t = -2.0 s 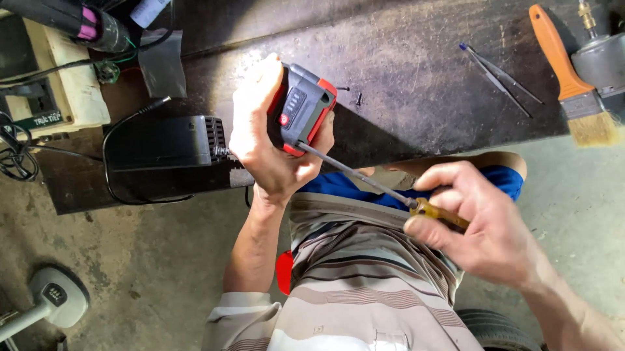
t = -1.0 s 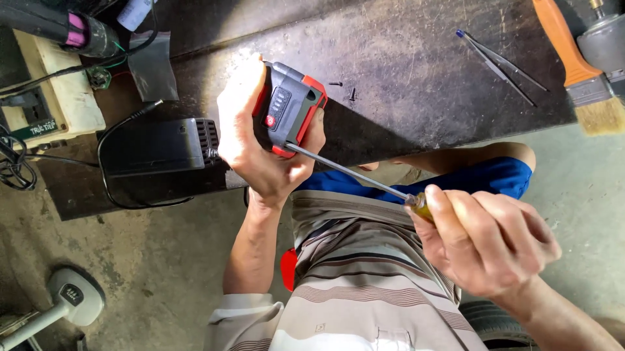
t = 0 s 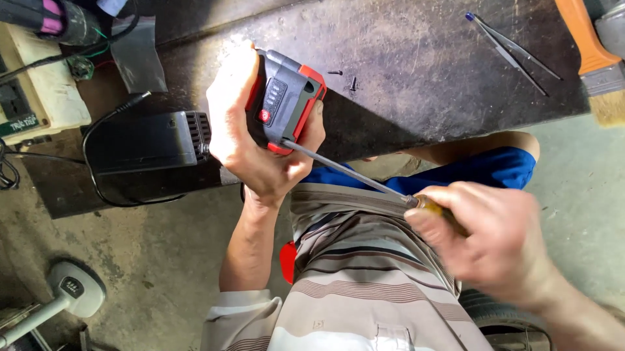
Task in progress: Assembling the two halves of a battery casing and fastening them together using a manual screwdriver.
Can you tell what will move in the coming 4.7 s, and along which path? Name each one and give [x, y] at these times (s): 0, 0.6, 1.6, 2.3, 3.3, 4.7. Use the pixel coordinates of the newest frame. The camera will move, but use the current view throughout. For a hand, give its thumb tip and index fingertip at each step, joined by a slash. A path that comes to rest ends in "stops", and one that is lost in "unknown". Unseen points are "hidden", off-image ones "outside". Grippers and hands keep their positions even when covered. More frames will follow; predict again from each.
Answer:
right hand: [414, 215]/[425, 200] [405, 212]/[439, 192] [411, 210]/[439, 190] [414, 212]/[442, 185] [406, 201]/[435, 180] [396, 210]/[420, 189]

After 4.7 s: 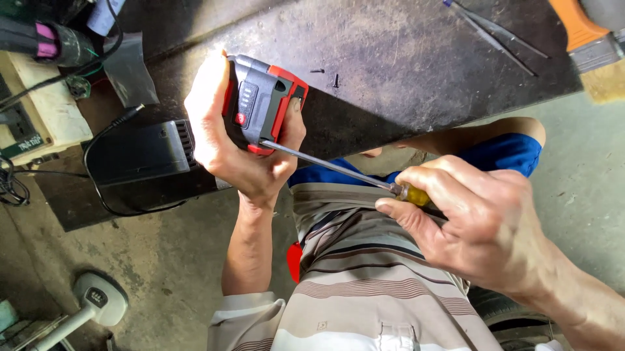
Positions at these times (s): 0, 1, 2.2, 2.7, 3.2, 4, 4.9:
red and grey battery pack: [267, 105] [265, 104] [262, 104] [255, 91] [285, 134] [247, 136] [235, 116]
yellow-handled screwdriver: [377, 182] [397, 136] [397, 138] [435, 123] [335, 72] [395, 28] [404, 47]
left hand: [290, 99]/[220, 72] [292, 100]/[222, 71] [290, 107]/[221, 64] [248, 132]/[207, 87] [300, 163]/[249, 110] [287, 138]/[228, 103] [271, 127]/[219, 89]
right hand: [378, 204]/[401, 181] [401, 158]/[435, 133] [389, 157]/[433, 137] [407, 184]/[419, 158] [301, 152]/[307, 112] [394, 52]/[411, 37] [318, 86]/[317, 89]

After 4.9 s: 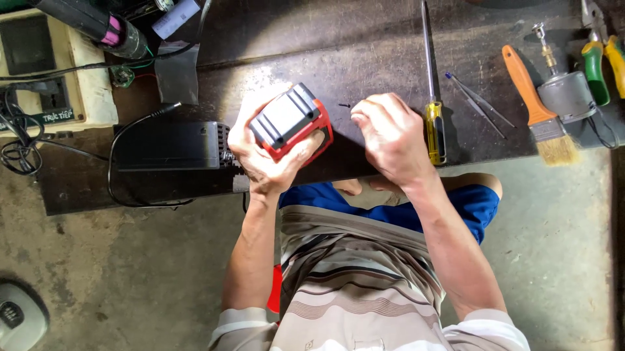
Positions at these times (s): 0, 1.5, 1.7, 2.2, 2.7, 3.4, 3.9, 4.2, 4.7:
red and grey battery pack: [291, 122] [329, 235] [333, 229] [344, 219] [343, 222] [343, 193] [332, 133] [332, 134] [329, 126]
yellow-handled screwdriver: [431, 83] [431, 83] [431, 83] [431, 83] [431, 83] [441, 100] [447, 202] [429, 205] [449, 223]
left hand: [319, 136]/[283, 99] [337, 227]/[332, 210] [345, 222]/[335, 204] [353, 219]/[339, 204] [353, 219]/[343, 208] [354, 190]/[340, 160] [346, 126]/[318, 108] [349, 129]/[318, 108] [358, 130]/[313, 98]
right hand: [357, 113]/[355, 115] [343, 105]/[341, 99] [339, 113]/[340, 121] [337, 210]/[344, 208] [336, 216]/[341, 201] [455, 137]/[472, 126] [501, 259]/[554, 257] [483, 251]/[533, 263] [543, 244]/[541, 319]

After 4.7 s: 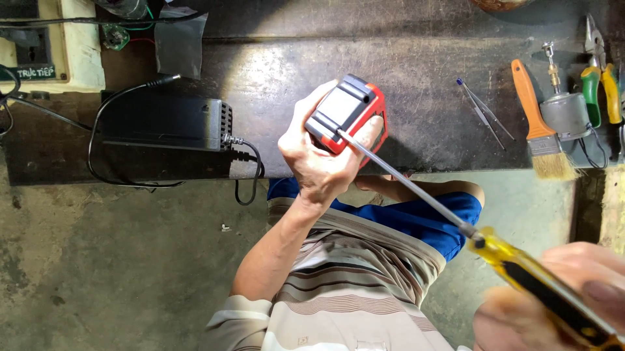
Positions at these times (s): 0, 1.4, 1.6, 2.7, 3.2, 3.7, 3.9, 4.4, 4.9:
red and grey battery pack: [347, 117] [351, 87] [356, 87] [357, 90] [357, 90] [360, 90] stops
yellow-handled screwdriver: [464, 227] [410, 192] [428, 180] [428, 179] [419, 185] [416, 186] [430, 177] [420, 185] [422, 188]
left hand: [377, 124]/[332, 86] [370, 101]/[343, 56] [379, 104]/[345, 56] [381, 105]/[346, 59] [381, 104]/[348, 59] [384, 108]/[351, 61] [384, 108]/[349, 61] [383, 106]/[350, 59] [385, 107]/[354, 63]
right hand: [559, 254]/[547, 328] [414, 255]/[424, 196] [435, 208]/[461, 205] [429, 209]/[456, 197] [417, 221]/[438, 195] [423, 220]/[420, 205] [434, 203]/[460, 196] [421, 218]/[432, 199] [439, 203]/[431, 211]

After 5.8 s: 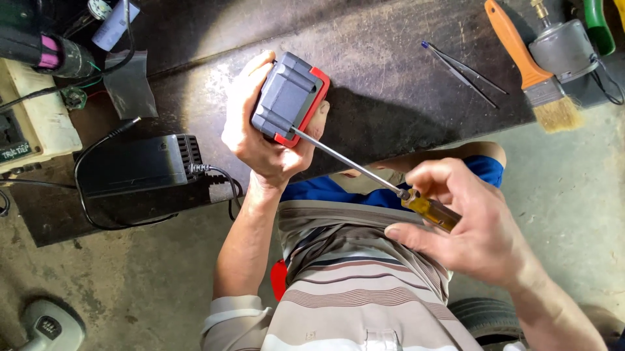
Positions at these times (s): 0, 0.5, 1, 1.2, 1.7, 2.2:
right hand: [397, 222]/[411, 184] [413, 201]/[424, 216] [400, 203]/[422, 181] [406, 214]/[406, 213] [397, 207]/[418, 185] [410, 203]/[435, 188]

